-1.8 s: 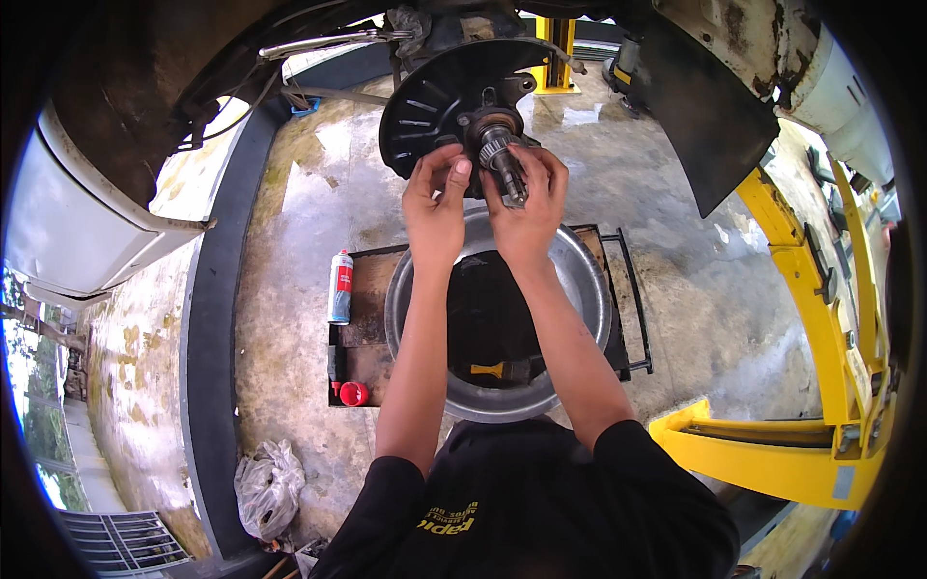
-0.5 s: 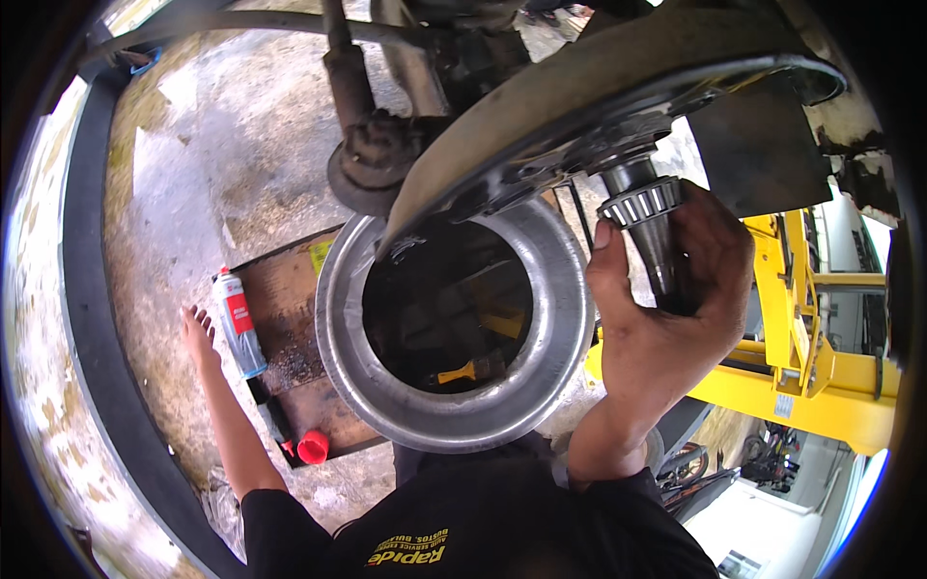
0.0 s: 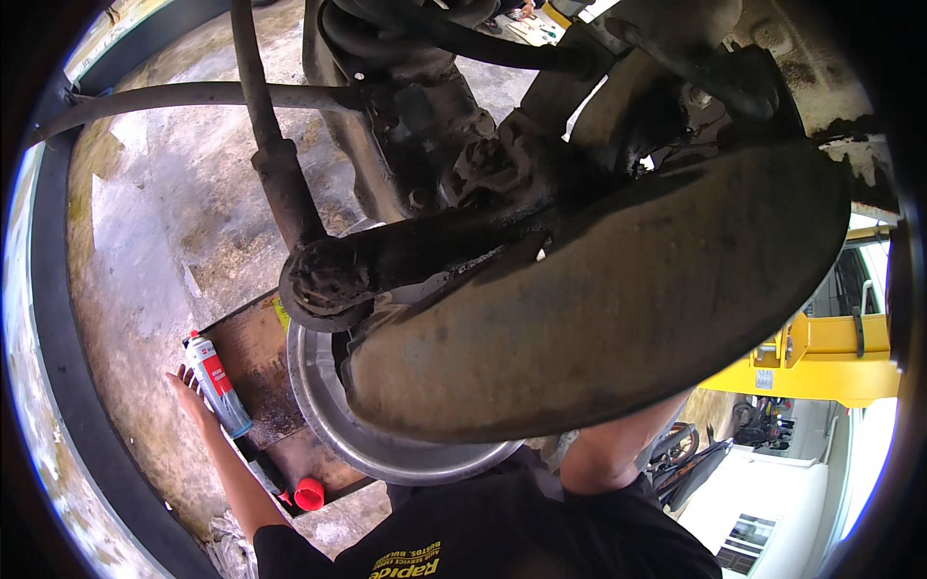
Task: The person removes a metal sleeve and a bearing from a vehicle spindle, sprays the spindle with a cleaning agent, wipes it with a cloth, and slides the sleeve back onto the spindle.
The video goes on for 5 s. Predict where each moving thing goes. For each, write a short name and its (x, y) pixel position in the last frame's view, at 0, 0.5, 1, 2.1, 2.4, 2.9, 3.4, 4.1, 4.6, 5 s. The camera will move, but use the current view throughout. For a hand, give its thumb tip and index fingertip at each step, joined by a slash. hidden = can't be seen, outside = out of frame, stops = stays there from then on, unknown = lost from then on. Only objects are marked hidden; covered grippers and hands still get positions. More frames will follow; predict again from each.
large tapered roller bearing: hidden hidden hidden hidden hidden (539, 228) (517, 200) (519, 188) (522, 205) (503, 184)
left hand: (166, 374)/(182, 364) (176, 385)/(180, 374) (183, 380)/(183, 370) (185, 382)/(183, 374) (178, 386)/(174, 378) (355, 448)/(338, 427) (540, 254)/(519, 229) (554, 245)/(527, 220) (559, 264)/(533, 235) (521, 251)/(499, 221)
right hand: (552, 295)/(644, 246) (559, 299)/(636, 249) (571, 306)/(638, 262) (574, 297)/(643, 266) (583, 290)/(650, 261) (604, 233)/(551, 282) (591, 215)/(523, 260) (595, 209)/(567, 206) (599, 223)/(571, 206) (578, 211)/(560, 193)

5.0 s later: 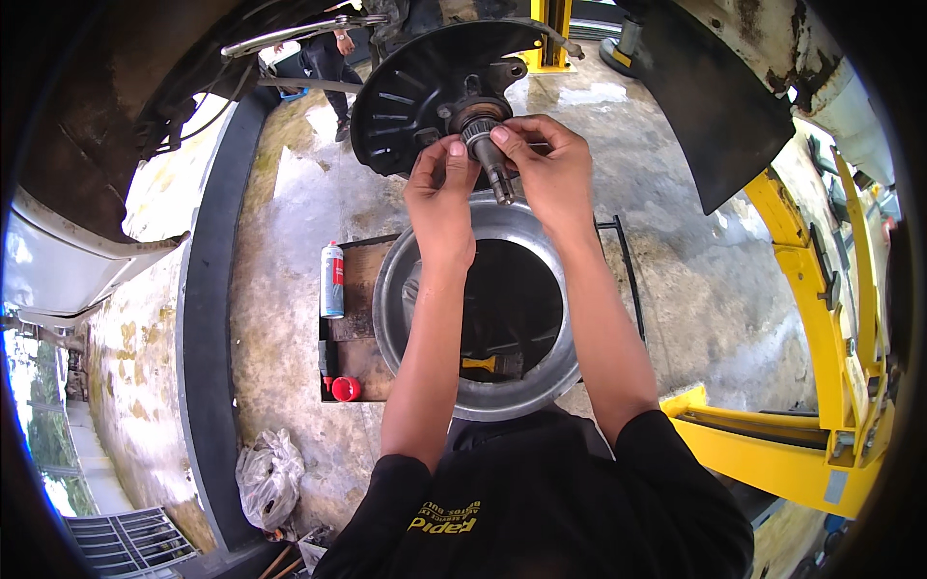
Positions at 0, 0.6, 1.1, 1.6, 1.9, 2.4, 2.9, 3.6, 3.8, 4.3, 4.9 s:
left hand: (457, 144)/(462, 140) (463, 171)/(480, 162) (485, 178)/(497, 165) (505, 218)/(513, 200) (511, 246)/(512, 224) (505, 255)/(504, 233) (502, 248)/(494, 221) (458, 214)/(461, 198) (428, 236)/(434, 221) (542, 261)/(531, 242) (687, 346)/(688, 338)
right hand: (499, 132)/(504, 131) (475, 158)/(523, 172) (480, 164)/(516, 166) (485, 172)/(516, 140) (484, 188)/(512, 176) (493, 178)/(503, 177) (477, 165)/(494, 156) (477, 147)/(561, 134) (636, 254)/(645, 232) (842, 361)/(854, 353) (834, 329)/(842, 322)

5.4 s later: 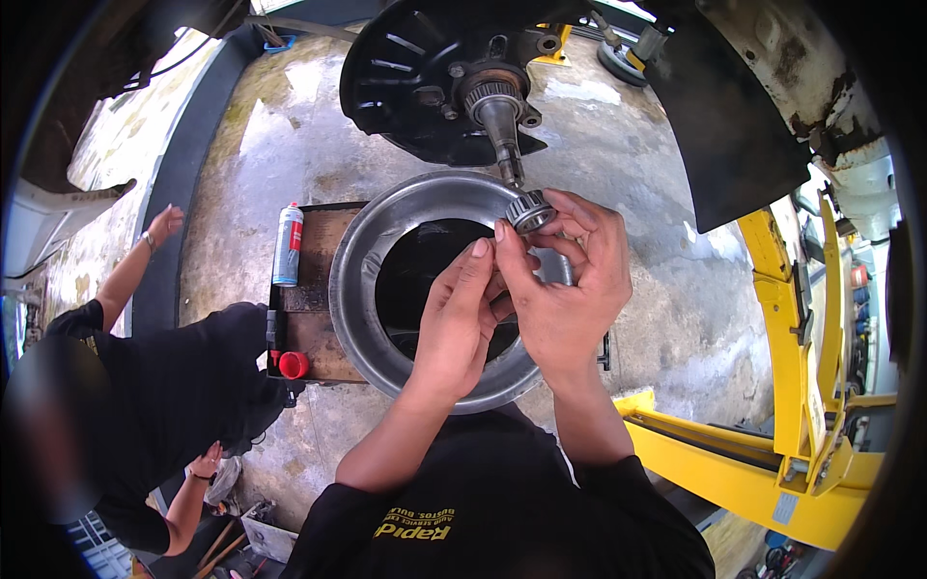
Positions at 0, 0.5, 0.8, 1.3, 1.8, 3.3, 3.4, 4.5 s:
small tapered roller bearing: (530, 211) (523, 181) (525, 185) (533, 191) (526, 183) (813, 384) (813, 375) hidden
left hand: (481, 245)/(520, 243) (486, 195)/(511, 203) (488, 194)/(512, 199) (490, 200)/(516, 201) (476, 193)/(501, 182) (483, 260)/(489, 240) (474, 265)/(480, 244) (511, 211)/(504, 232)
right hand: (509, 228)/(552, 190) (502, 201)/(542, 176) (506, 201)/(550, 181) (507, 203)/(556, 185) (501, 199)/(549, 177) (808, 366)/(817, 375) (803, 359)/(812, 365) (576, 208)/(567, 208)

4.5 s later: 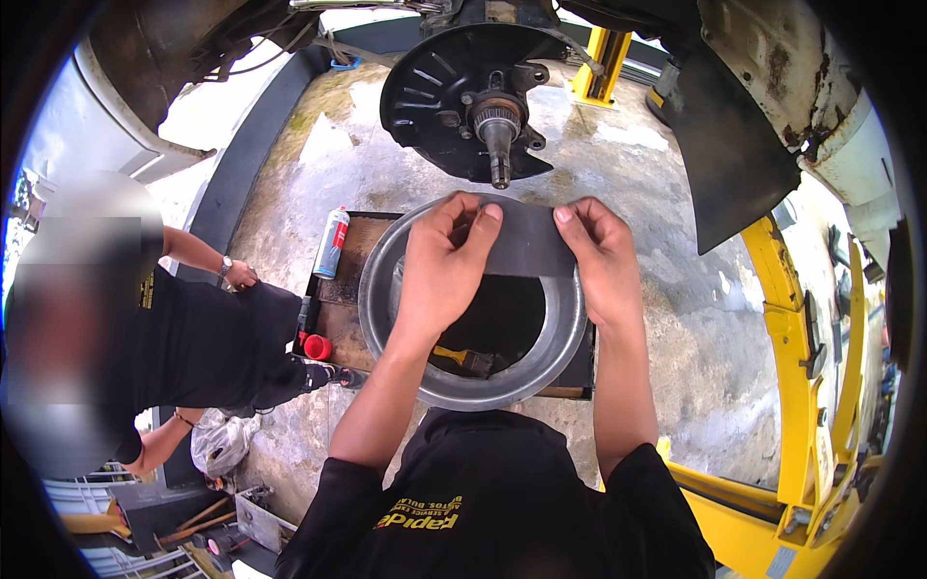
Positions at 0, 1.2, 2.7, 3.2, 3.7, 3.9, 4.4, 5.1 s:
dark gray sandpaper sheet: (527, 240) (510, 198) (513, 198) (504, 200) (500, 203) (511, 200) (509, 198) hidden
left hand: (495, 209)/(492, 228) (491, 168)/(500, 189) (486, 164)/(488, 184) (488, 173)/(493, 186) (490, 172)/(496, 183) (493, 172)/(500, 182) (489, 174)/(493, 185) (497, 176)/(511, 167)
right hand: (557, 214)/(553, 216) (495, 171)/(502, 180) (498, 169)/(508, 180) (502, 168)/(508, 172) (494, 173)/(509, 178) (495, 170)/(511, 180) (492, 157)/(503, 176) (485, 178)/(507, 178)

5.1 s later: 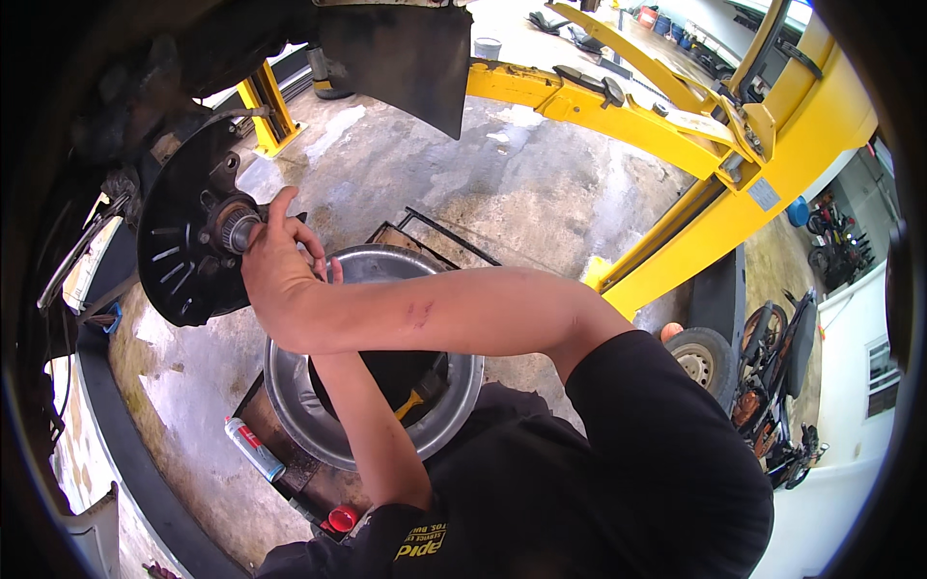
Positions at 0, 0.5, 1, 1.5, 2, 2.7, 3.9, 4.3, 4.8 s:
dark gray sandpaper sheet: hidden hidden hidden (325, 302) (280, 268) (283, 269) (288, 277) (290, 275) (303, 280)
left hand: (282, 263)/(283, 247) (290, 269)/(294, 255) (285, 272)/(293, 257) (289, 296)/(305, 303) (247, 280)/(255, 278) (257, 287)/(262, 279) (259, 290)/(265, 274) (261, 285)/(269, 268) (271, 276)/(283, 278)
right hand: (276, 273)/(288, 255) (295, 260)/(303, 249) (293, 270)/(299, 259) (325, 271)/(336, 274) (278, 228)/(295, 251) (275, 230)/(286, 248) (285, 238)/(284, 252) (282, 251)/(293, 266) (266, 257)/(290, 235)

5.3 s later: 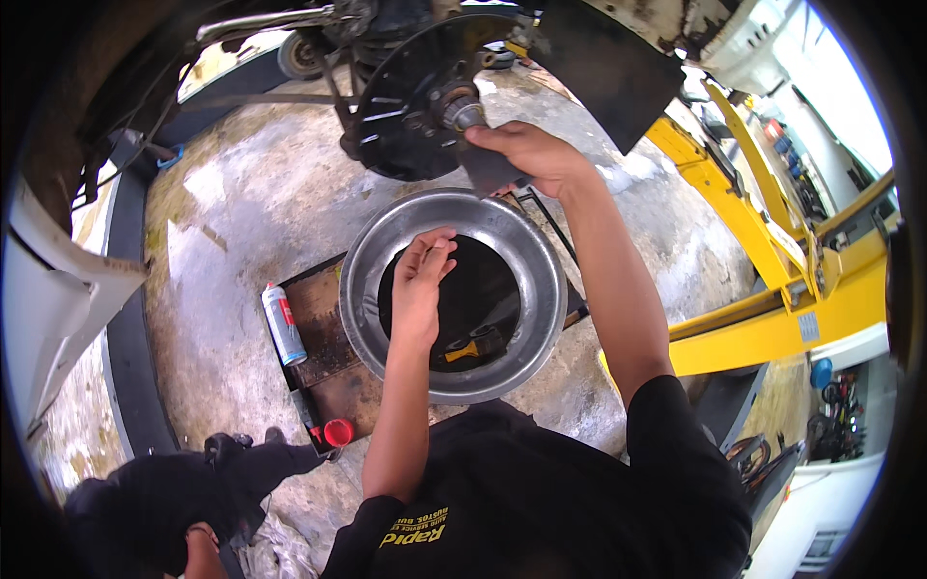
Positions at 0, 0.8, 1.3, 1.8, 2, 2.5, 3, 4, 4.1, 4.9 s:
spindle assembly with black dust shield: (432, 98) (406, 101) (412, 102) (415, 102) (424, 102) (424, 103) (422, 103) (411, 102) (411, 105) (415, 96)
left hand: (442, 241)/(451, 235) (427, 239)/(435, 236) (419, 243)/(429, 239) (422, 244)/(431, 240) (416, 248)/(425, 243) (417, 249)/(425, 243) (425, 255)/(435, 250) (430, 259)/(440, 254) (437, 261)/(447, 255) (443, 257)/(451, 253)
right hand: (459, 140)/(467, 159) (455, 161)/(476, 156) (462, 153)/(486, 153) (476, 151)/(492, 149) (477, 146)/(488, 150) (481, 148)/(489, 146) (484, 143)/(492, 142) (475, 155)/(489, 146) (468, 147)/(486, 153) (481, 164)/(489, 150)

